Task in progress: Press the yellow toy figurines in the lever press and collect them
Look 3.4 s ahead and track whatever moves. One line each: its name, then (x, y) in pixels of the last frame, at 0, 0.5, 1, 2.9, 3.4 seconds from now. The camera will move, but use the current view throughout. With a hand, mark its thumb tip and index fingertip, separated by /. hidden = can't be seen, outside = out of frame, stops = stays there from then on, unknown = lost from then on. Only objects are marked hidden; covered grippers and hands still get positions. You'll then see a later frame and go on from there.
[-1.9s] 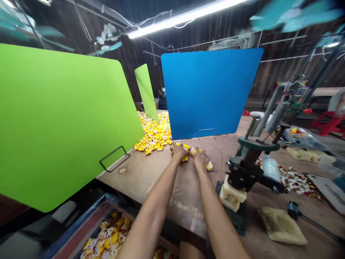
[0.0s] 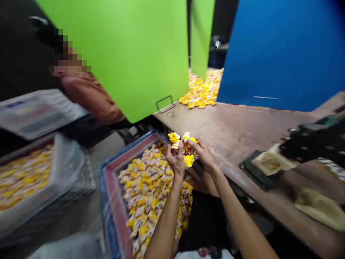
second handful of yellow toy figurines: (183, 146) (160, 222) (160, 225) hidden hidden
cream mold block: (320, 206) (320, 206) (320, 206) (320, 206) (310, 197)
left hand: (179, 144)/(177, 144) (158, 211)/(155, 210) (153, 223)/(143, 216) (183, 188)/(179, 182) (268, 185)/(249, 150)
right hand: (188, 143)/(187, 143) (158, 209)/(161, 209) (166, 224)/(168, 216) (312, 234)/(294, 217) (302, 199)/(313, 182)

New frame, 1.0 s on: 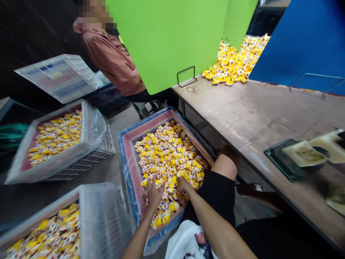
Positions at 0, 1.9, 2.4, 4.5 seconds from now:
cream mold block: (337, 199) (337, 199) outside (330, 177)
left hand: (164, 185)/(155, 178) (195, 162)/(191, 157) (298, 174)/(285, 135) (277, 175)/(270, 151)
right hand: (174, 188)/(176, 183) outside/(325, 210) (338, 197)/outside unknown

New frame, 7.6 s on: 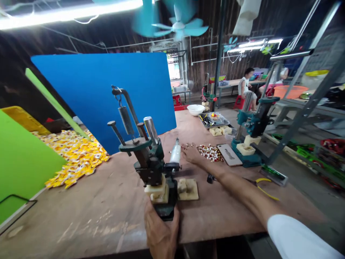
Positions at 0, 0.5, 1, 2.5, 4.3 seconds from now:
smartphone in a pale case: (230, 154) (230, 154) (230, 154) (232, 158) (237, 163)
yellow-handled pliers: (263, 186) (263, 186) (263, 186) (263, 186) (277, 195)

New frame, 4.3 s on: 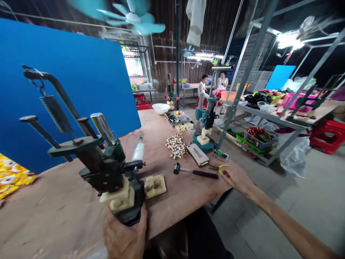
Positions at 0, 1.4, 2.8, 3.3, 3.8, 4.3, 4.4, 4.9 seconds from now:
pile of small red and white toy parts: (176, 145) (174, 143) hidden (181, 140) (181, 140) (180, 138) (181, 138) (183, 139)
right hand: (222, 173)/(220, 174) (173, 156)/(170, 151) unknown

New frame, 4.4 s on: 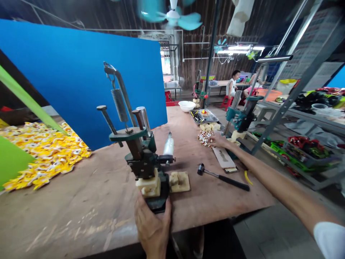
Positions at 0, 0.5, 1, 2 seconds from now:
cream mold block: (179, 181) (179, 181) (179, 181) (192, 161)
green lever press: (143, 160) (142, 158) (146, 160) (153, 155)
right hand: (209, 144)/(210, 142) (222, 165)/(228, 159) (220, 169)/(225, 164) (190, 171)/(190, 157)

